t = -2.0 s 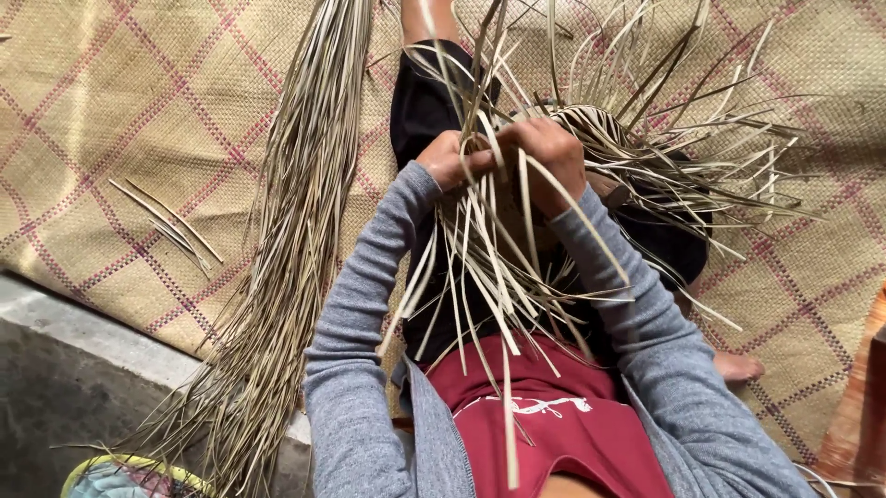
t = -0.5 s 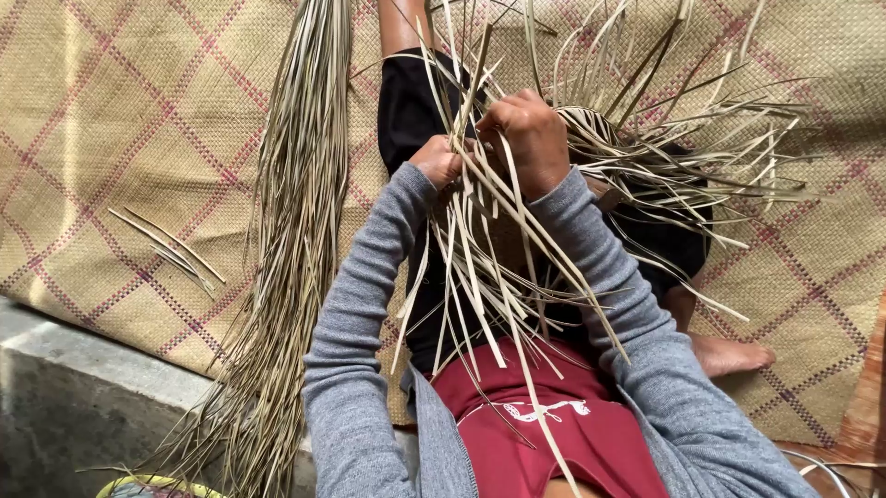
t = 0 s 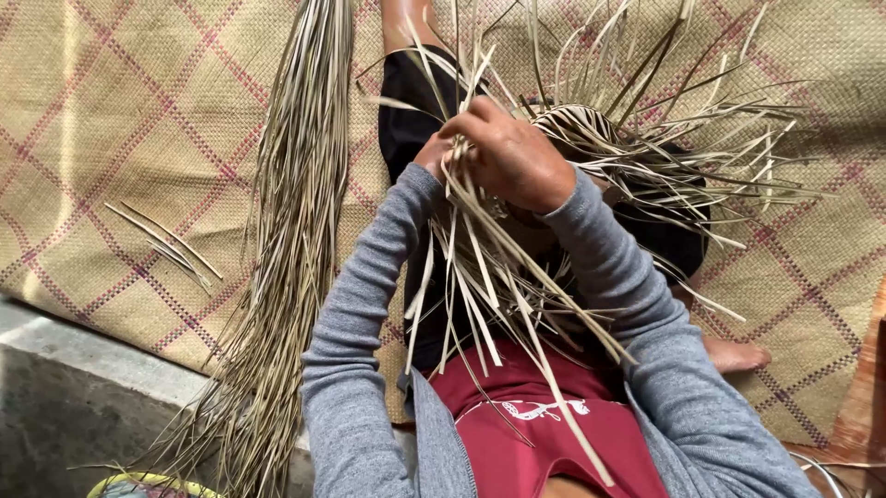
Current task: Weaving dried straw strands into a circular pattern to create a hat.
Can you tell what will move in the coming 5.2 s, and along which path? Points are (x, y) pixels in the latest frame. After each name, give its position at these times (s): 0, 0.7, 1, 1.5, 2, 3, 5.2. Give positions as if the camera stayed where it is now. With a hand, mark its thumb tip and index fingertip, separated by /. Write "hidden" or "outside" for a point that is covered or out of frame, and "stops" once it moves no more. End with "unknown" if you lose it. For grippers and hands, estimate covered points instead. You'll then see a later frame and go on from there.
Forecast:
partly woven straw hat: (533, 180) (532, 176) (531, 176) (535, 176) (536, 177) (538, 179) (552, 182)
left hand: (479, 152)/(479, 138) (494, 152)/(486, 147) (490, 149)/(486, 145) (497, 151)/(489, 155) (493, 155)/(482, 158) (505, 157)/(495, 157) (504, 150)/(469, 167)
right hand: (460, 152)/(450, 129) (507, 149)/(509, 148) (492, 122)/(501, 126) (492, 119)/(496, 119) (486, 239)/(489, 236) (523, 166)/(534, 162) outside

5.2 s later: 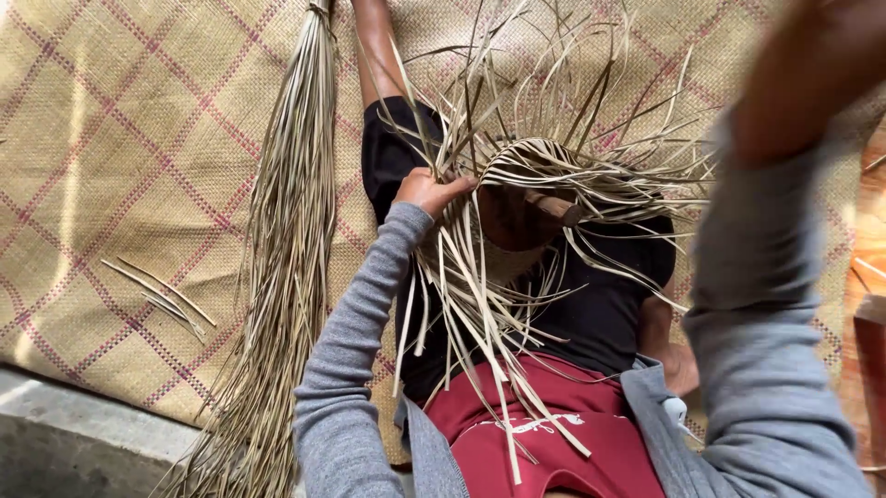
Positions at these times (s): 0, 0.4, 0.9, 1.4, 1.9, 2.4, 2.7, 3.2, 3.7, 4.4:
left hand: (474, 179)/(443, 196) (478, 185)/(452, 194) (454, 197)/(446, 191) (289, 160)/(299, 155) (446, 215)/(438, 210) (481, 254)/(469, 247) (469, 254)/(459, 250) (447, 235)/(439, 235) (448, 223)/(439, 224) (447, 229)/(445, 228)
right hand: outside (455, 278)/(446, 280) (458, 281)/(427, 249) (491, 311)/(481, 303) (538, 211)/(554, 192) (555, 204)/(562, 193) (546, 205)/(552, 192) (534, 204)/(539, 190) (450, 298)/(456, 230) (469, 312)/(446, 270)

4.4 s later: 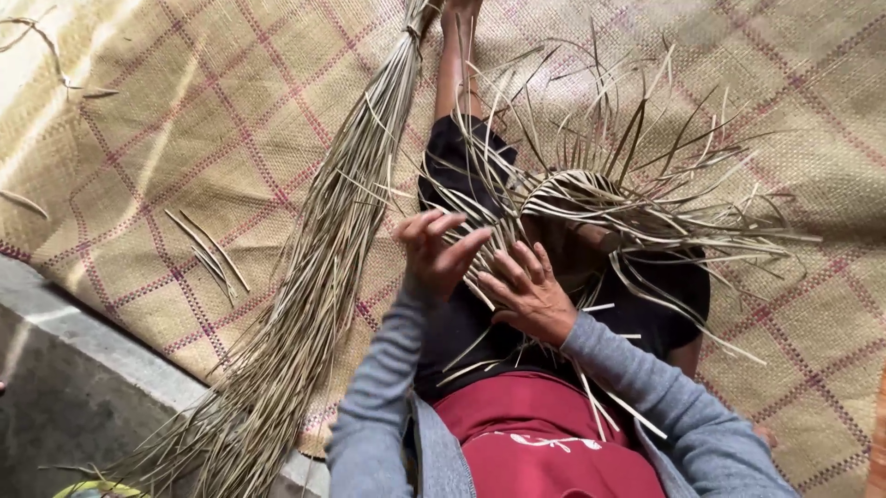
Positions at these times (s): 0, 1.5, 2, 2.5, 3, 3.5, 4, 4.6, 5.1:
partly woven straw hat: (556, 225) (568, 242) (563, 238) (547, 226) stops
left hand: (489, 234)/(489, 232) (441, 82)/(429, 89) (301, 17)/outside (437, 267)/(426, 277) (492, 219)/(486, 213) (514, 214)/(502, 215) (515, 212)/(506, 207) (514, 206)/(507, 208) (515, 215)/(506, 210)
right hand: (489, 323)/(477, 275) (516, 196)/(522, 201) (512, 194)/(520, 200) (521, 219)/(520, 216) (509, 204)/(512, 200) (506, 188)/(510, 186) (507, 216)/(510, 195) (451, 273)/(451, 272) (444, 278)/(446, 279)

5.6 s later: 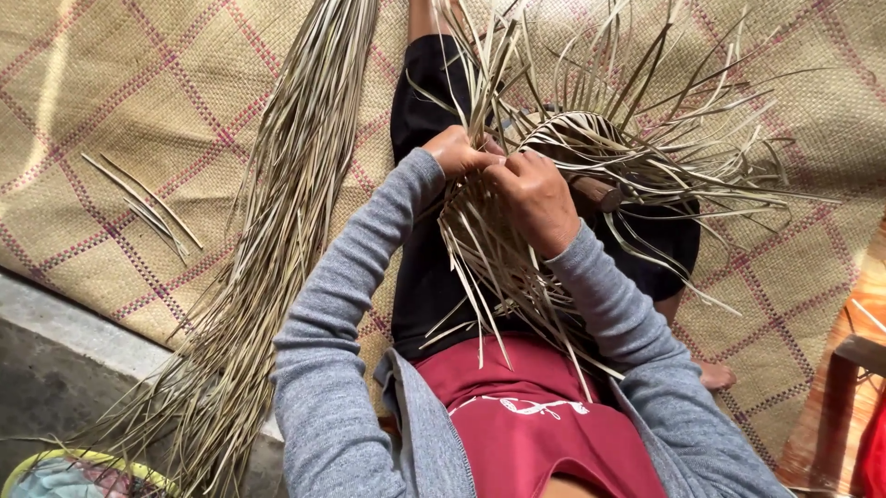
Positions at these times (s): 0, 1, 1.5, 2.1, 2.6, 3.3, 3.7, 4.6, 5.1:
partly woven straw hat: (551, 180) (548, 185) (551, 184) (546, 183) (546, 184) (542, 181) (542, 181) (536, 183) (533, 181)
left hand: (510, 164)/(503, 157) (498, 175)/(494, 172) (505, 168)/(502, 164) (504, 170)/(489, 169) (466, 193)/(461, 186) (464, 200)/(459, 186) (467, 194)/(460, 190) (456, 186)/(457, 179) (463, 184)/(462, 185)
right hand: (491, 179)/(492, 172) (433, 232)/(436, 233) (443, 244)/(441, 243) (423, 235)/(429, 241) (421, 228)/(426, 232) (419, 231)/(427, 236) (418, 230)/(423, 235) (467, 169)/(465, 160) (470, 170)/(474, 171)

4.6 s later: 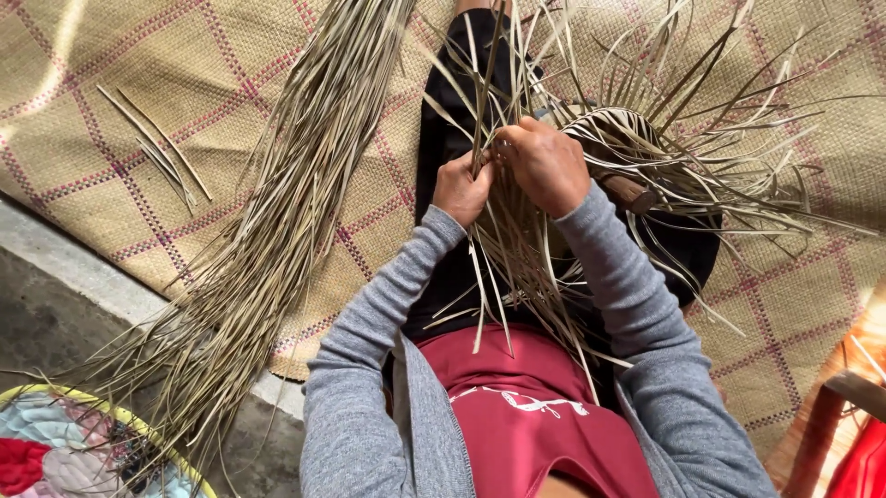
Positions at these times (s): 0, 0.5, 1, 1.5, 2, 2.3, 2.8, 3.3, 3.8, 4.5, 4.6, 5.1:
right hand: (506, 150)/(506, 141) (511, 152)/(514, 154) (499, 153)/(504, 146) (497, 211)/(503, 203) (504, 179)/(503, 174) (512, 192)/(501, 181) (513, 146)/(503, 149) (519, 147)/(529, 145) (543, 152)/(549, 138) (534, 148)/(528, 142) (538, 141)/(539, 120) (514, 142)/(523, 141)

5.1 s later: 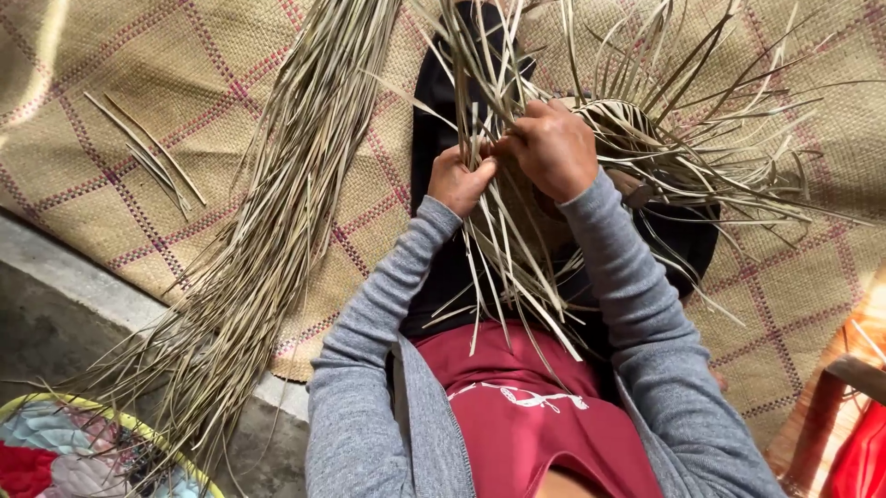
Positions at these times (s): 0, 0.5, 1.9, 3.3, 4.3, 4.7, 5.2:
left hand: (492, 162)/(494, 159) (500, 159)/(498, 154) (502, 161)/(498, 163) (515, 157)/(486, 161) (517, 160)/(512, 158) (518, 156)/(512, 150) (512, 158)/(507, 147)
right hand: (507, 138)/(516, 138) (506, 161)/(512, 131) (517, 131)/(532, 125) (527, 122)/(543, 117) (532, 119)/(536, 119) (532, 139)/(545, 136) (523, 138)/(530, 134)

